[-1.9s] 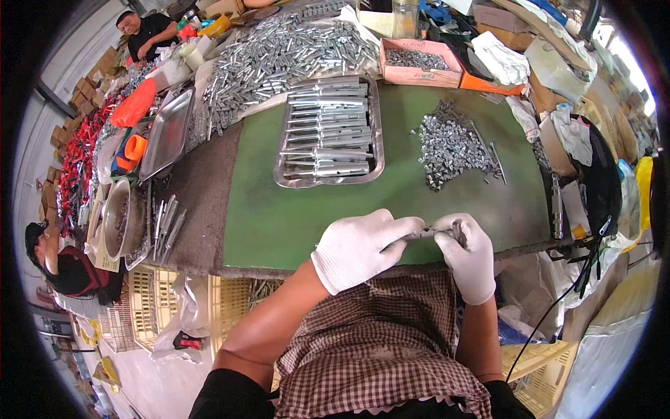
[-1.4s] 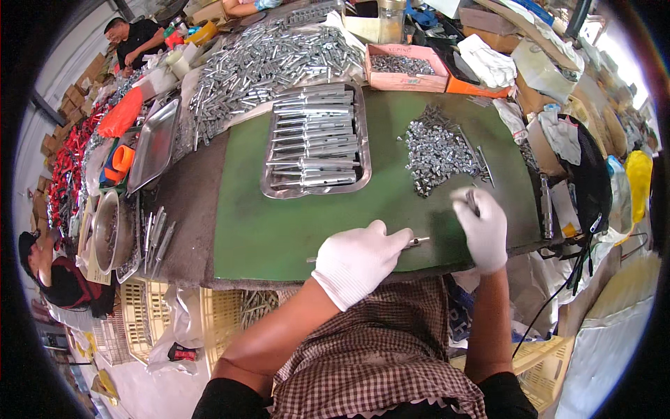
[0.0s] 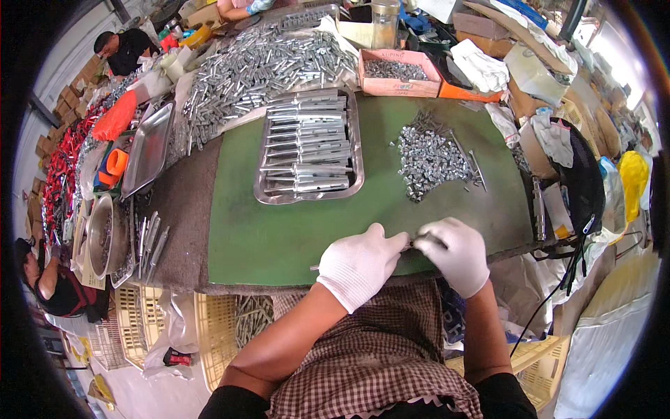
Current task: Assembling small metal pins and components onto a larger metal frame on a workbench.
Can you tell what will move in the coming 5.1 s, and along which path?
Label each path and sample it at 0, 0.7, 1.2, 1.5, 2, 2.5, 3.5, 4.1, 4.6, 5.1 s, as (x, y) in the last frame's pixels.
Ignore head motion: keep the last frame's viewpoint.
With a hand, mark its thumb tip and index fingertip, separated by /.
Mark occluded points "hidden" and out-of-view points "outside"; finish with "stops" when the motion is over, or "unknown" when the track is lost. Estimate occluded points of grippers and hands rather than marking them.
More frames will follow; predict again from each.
slotted metal tube assembly: (377, 255) (377, 255) (390, 251) (393, 248) (405, 235) hidden hidden hidden hidden hidden
slotted metal tube with tapered stem: (310, 188) (310, 188) (310, 188) (310, 188) (310, 188) (310, 188) (310, 188) (312, 188) (370, 235) (398, 236)
small metal driver tool: (435, 242) (459, 182) (437, 243) (436, 243) (459, 209) (469, 230) (437, 225) (435, 225) (440, 232) (454, 234)
left hand: (394, 252)/(396, 244) (401, 253)/(404, 244) (404, 252)/(406, 242) (401, 257)/(414, 237) (404, 254)/(414, 237) (419, 250)/(414, 244) (318, 175)/(312, 165) (329, 191)/(325, 177) (392, 252)/(391, 232) (391, 251)/(406, 214)
right hand: (423, 239)/(428, 233) (454, 185)/(458, 181) (429, 245)/(434, 240) (429, 244)/(443, 246) (470, 191)/(457, 214) (484, 210)/(466, 232) (426, 219)/(413, 222) (423, 225)/(412, 225) (424, 235)/(415, 234) (432, 240)/(432, 232)

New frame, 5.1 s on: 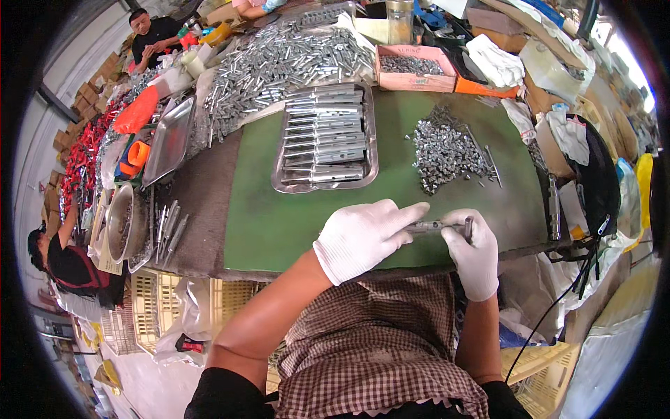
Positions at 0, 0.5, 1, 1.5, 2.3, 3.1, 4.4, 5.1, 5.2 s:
slotted metal tube with tapered stem: (410, 227) (411, 229) (391, 232) (395, 224) (380, 188) stops
metal plunger with thin needle rod: hidden hidden hidden hidden (474, 208) (435, 231) (442, 231) stops
small metal driver tool: (468, 228) (468, 229) (454, 236) (448, 235) hidden (486, 232) (516, 180) (499, 158) (497, 160)
left hand: (404, 242)/(420, 206) (404, 241)/(426, 209) (408, 236)/(426, 207) (416, 238)/(411, 226) (454, 238)/(455, 219) (429, 236)/(428, 227) stops
right hand: (445, 234)/(445, 225) (444, 237)/(445, 225) (433, 244)/(437, 211) (432, 242)/(433, 228) (472, 220)/(462, 205) (476, 227)/(475, 218) (506, 181)/(505, 176) (496, 164)/(498, 159) (497, 163)/(500, 157)

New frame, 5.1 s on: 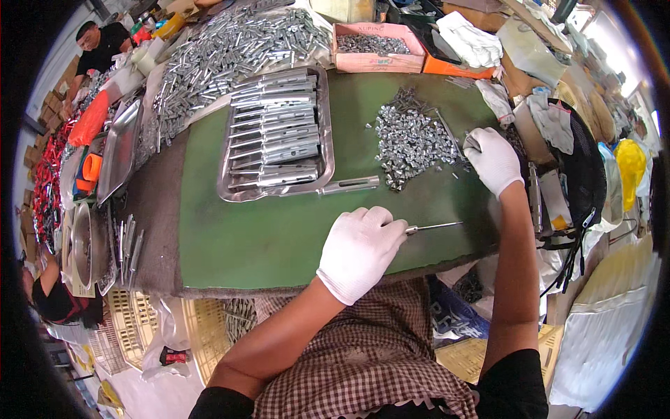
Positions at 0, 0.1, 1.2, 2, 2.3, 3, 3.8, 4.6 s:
small metal driver tool: (472, 145) (470, 146) (425, 242) (449, 248) (499, 232) (447, 219) hidden hidden
thick steel cylinder tool: (535, 204) (535, 204) (535, 204) (535, 204) (535, 204) (535, 204) (537, 193) (439, 243)
right hand: (469, 150)/(471, 145) (470, 150)/(473, 143) (424, 236)/(423, 229) (446, 235)/(428, 215) (476, 219)/(467, 194) (473, 188)/(451, 221) (535, 203)/(546, 208) (442, 270)/(458, 234)

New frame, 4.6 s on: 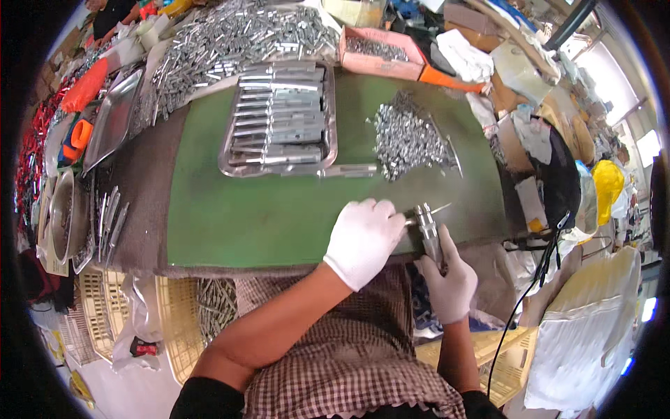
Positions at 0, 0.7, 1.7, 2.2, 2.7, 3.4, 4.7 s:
slotted metal tube with tapered stem: (339, 171) (339, 171) (466, 223) (413, 260) (390, 275) (375, 261) (358, 238)
metal plunger with thin needle rod: (409, 222) (406, 227) (394, 253) (388, 266) hidden hidden hidden
small metal driver tool: hidden (428, 234) (496, 254) (459, 268) (434, 275) (458, 238) (419, 225)
thick steel cylinder tool: (429, 235) (512, 202) stops
left hand: (399, 234)/(395, 230) (394, 237)/(396, 223) (391, 274)/(390, 246) (396, 283)/(397, 251) (401, 294)/(388, 230) (374, 284)/(378, 248) (355, 244)/(373, 229)
right hand: (428, 262)/(445, 229) (417, 229)/(417, 221) (464, 231)/(476, 190) (426, 255)/(434, 240) (396, 284)/(394, 257) (418, 246)/(429, 218) (403, 226)/(397, 226)

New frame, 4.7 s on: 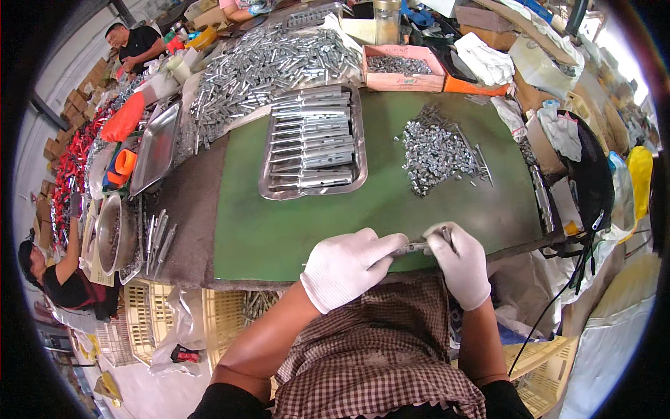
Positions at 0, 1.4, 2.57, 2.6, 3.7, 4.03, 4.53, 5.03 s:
slotted metal tube with tapered stem: (389, 251) (380, 256) (385, 257) (385, 256) (384, 262) (382, 257) (311, 255) hidden
small metal driver tool: (448, 236) (431, 247) (461, 241) (460, 243) (479, 219) (465, 235) (478, 227) hidden
left hand: (386, 258)/(401, 243) (398, 253)/(402, 243) (411, 255)/(412, 247) (411, 255)/(412, 247) (406, 263)/(421, 241) (406, 260)/(415, 245) (324, 258)/(322, 243) (235, 315)/(228, 307)
right hand: (432, 238)/(427, 238) (418, 250)/(424, 240) (451, 239)/(454, 233) (446, 247)/(448, 241) (497, 201)/(471, 225) (484, 214)/(452, 248) (493, 208)/(475, 231) (452, 212)/(445, 204)

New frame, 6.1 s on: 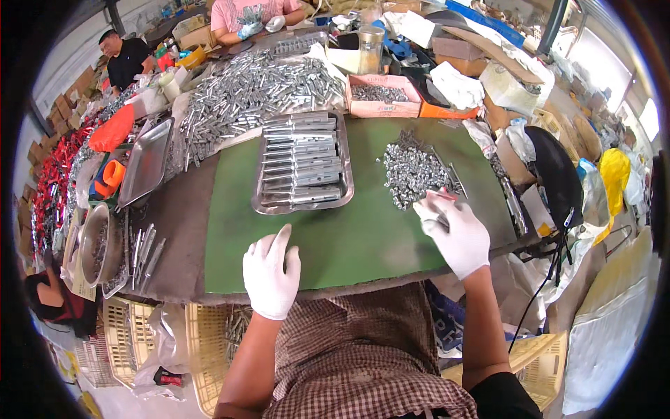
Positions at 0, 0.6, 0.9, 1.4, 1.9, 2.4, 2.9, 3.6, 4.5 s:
small metal driver tool: (440, 220) (396, 243) (487, 227) hidden hidden hidden hidden (437, 240) (420, 240)
slotted metal tube assembly: hidden hidden hidden hidden hidden hidden hidden (296, 135) (365, 246)
right hand: (434, 221)/(438, 208) (393, 244)/(395, 233) (477, 225)/(485, 217) (527, 151)/(531, 143) (513, 152)/(512, 143) (442, 214)/(440, 206) (447, 218)/(444, 208) (433, 242)/(433, 225) (412, 241)/(394, 238)

